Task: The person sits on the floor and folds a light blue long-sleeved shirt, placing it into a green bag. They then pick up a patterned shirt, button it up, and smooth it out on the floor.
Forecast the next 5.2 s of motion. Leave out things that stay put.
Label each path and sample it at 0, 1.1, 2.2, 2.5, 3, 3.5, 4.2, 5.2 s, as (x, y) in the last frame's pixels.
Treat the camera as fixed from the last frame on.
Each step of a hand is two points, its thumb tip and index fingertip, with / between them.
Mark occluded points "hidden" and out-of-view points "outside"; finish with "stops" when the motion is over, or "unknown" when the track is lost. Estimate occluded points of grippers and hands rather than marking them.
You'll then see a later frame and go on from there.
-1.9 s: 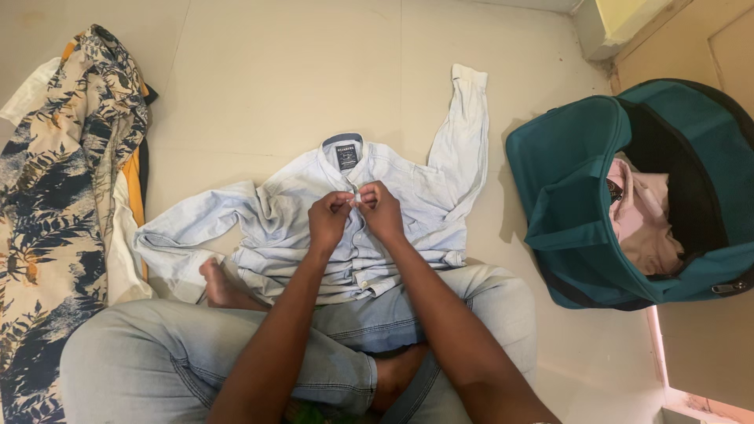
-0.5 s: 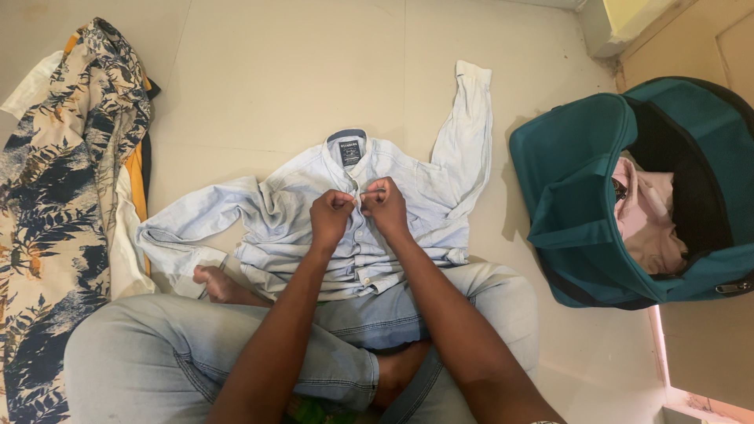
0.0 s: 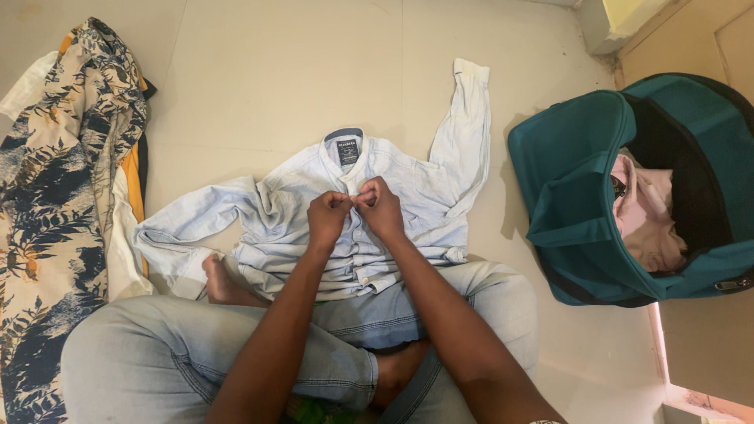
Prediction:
light blue long-sleeved shirt: (355, 220) (353, 218) (296, 161) (326, 157) (320, 159) (267, 236) (341, 170) (345, 198)
left hand: (352, 199)/(348, 200) (347, 203)/(344, 195) (247, 139)/(212, 124) (264, 177)/(246, 150) (234, 219)/(225, 191) (125, 155)/(123, 155) (272, 199)/(252, 155) (195, 114)/(161, 78)
right hand: (357, 202)/(365, 191) (355, 203)/(355, 200) (400, 181)/(399, 171) (362, 243)/(363, 205) (384, 216)/(387, 196) (292, 387)/(273, 360) (431, 175)/(436, 161) (402, 217)/(407, 200)

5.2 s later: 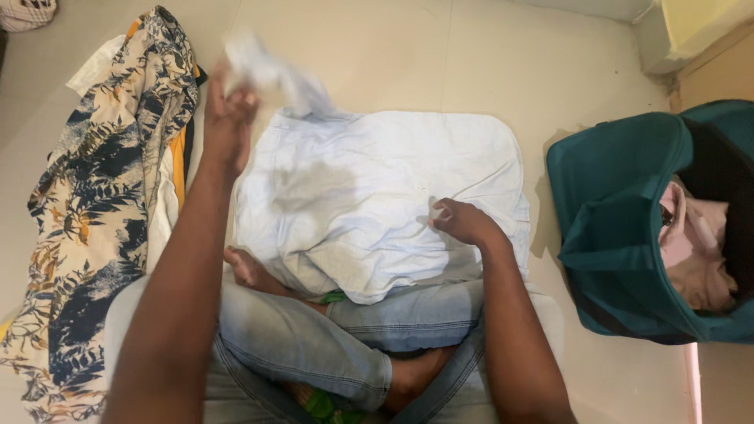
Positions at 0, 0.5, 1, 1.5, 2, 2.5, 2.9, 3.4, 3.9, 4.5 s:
light blue long-sleeved shirt: (379, 198) (385, 189) (385, 177) (379, 167) (390, 165) (404, 158) (404, 159) (399, 178) (382, 167) (391, 157)
left hand: (252, 102)/(225, 66) (298, 179)/(271, 145) (275, 166)/(230, 158) (253, 175)/(196, 170) (308, 198)/(302, 204) (295, 188)/(307, 187) (293, 188)/(279, 183) (286, 244)/(268, 206) (246, 234)/(249, 222) (291, 184)/(287, 179)
right hand: (432, 223)/(438, 207) (441, 215)/(453, 187) (517, 173)/(530, 170) (530, 179)/(538, 180) (414, 238)/(418, 221) (491, 206)/(489, 195) (483, 231)/(477, 222) (532, 245)/(526, 242) (527, 229)/(526, 221) (361, 257)/(355, 236)

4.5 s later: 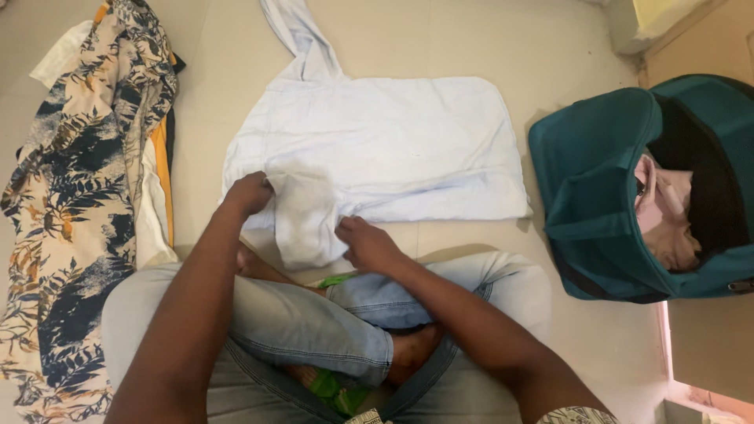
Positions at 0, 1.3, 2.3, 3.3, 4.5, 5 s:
left hand: (271, 186)/(266, 181) (256, 174)/(251, 176) (229, 208)/(227, 195) (281, 218)/(252, 199) (261, 222)/(245, 215) (249, 215)/(239, 193)
right hand: (348, 256)/(341, 235) (480, 152)/(461, 143) (494, 196)/(498, 191) (404, 212)/(409, 211) (439, 197)/(444, 189) (507, 191)/(508, 187)

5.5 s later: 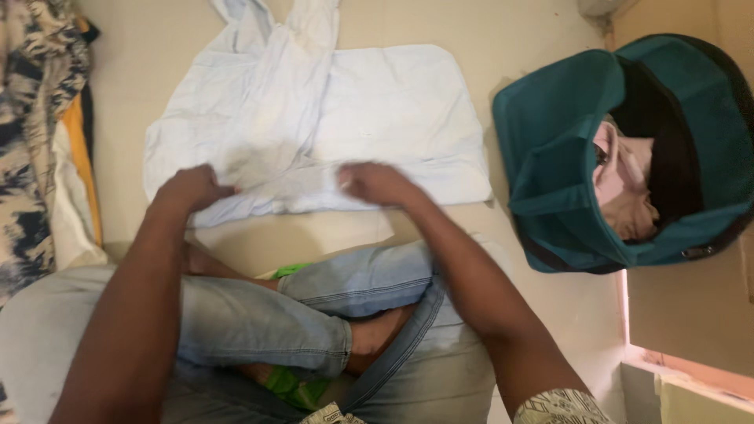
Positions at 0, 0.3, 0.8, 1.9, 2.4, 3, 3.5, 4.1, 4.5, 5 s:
light blue long-sleeved shirt: (320, 132) (318, 135) (322, 139) (311, 149) (314, 136) (312, 143) (308, 141) (317, 133) (314, 133) (310, 128)
left hand: (241, 195)/(211, 184) (244, 202)/(202, 171) (235, 207)/(195, 176) (317, 53)/(297, 30) (353, 191)/(355, 154) (227, 172)/(225, 148) (208, 167)/(206, 155) (202, 169)/(188, 146) (309, 163)/(281, 135) (235, 152)/(193, 140)
right hand: (362, 180)/(363, 172) (416, 178)/(430, 168) (423, 179)/(445, 161) (385, 156)/(399, 152) (480, 125)/(442, 128) (464, 133)/(471, 111) (464, 172)/(469, 153) (477, 170)/(485, 157) (419, 189)/(430, 163) (421, 176)/(432, 155)

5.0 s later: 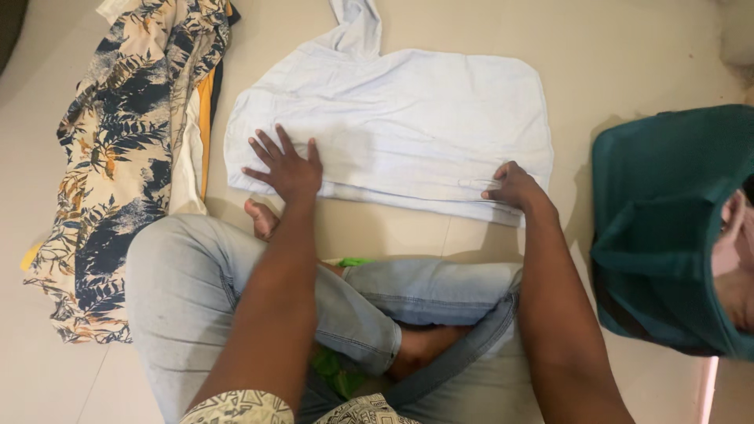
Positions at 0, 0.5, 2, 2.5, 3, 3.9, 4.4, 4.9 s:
light blue long-sleeved shirt: (389, 132) (401, 161) (401, 179) (403, 194) (399, 182) (394, 172) (403, 173) (396, 176)
left hand: (317, 142)/(283, 125) (329, 168)/(288, 148) (280, 159)/(277, 155) (281, 128)/(281, 101) (342, 142)/(322, 112) (346, 135)/(325, 105) (333, 145)/(308, 116) (356, 76)/(327, 48)
right hand: (486, 198)/(501, 179) (503, 216)/(520, 212) (533, 202)/(529, 194) (535, 211)/(532, 202) (478, 189)/(504, 164) (528, 153)/(553, 128) (465, 202)/(481, 179) (453, 170)/(468, 155)

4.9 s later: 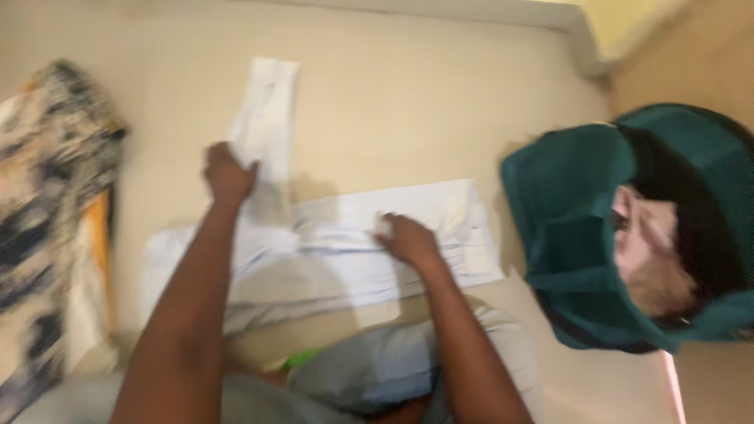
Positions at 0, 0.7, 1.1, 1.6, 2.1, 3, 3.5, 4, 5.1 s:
light blue long-sleeved shirt: (324, 253) (333, 261) (335, 261) (333, 278) (322, 255) (326, 249) (308, 240) (323, 242) (297, 259)
left hand: (260, 164)/(223, 144) (334, 242)/(337, 208) (248, 303)/(232, 268) (270, 326)/(267, 248) (242, 265)/(237, 250) (357, 263)/(341, 231) (270, 235)/(238, 214) (305, 250)/(270, 225) (330, 235)/(337, 224)
right hand: (375, 237)/(387, 217) (402, 199)/(391, 198) (413, 220)/(410, 213) outside (460, 199)/(465, 186) (416, 238)/(435, 196) (435, 214)/(452, 191) (462, 217)/(483, 208) (399, 211)/(403, 202)

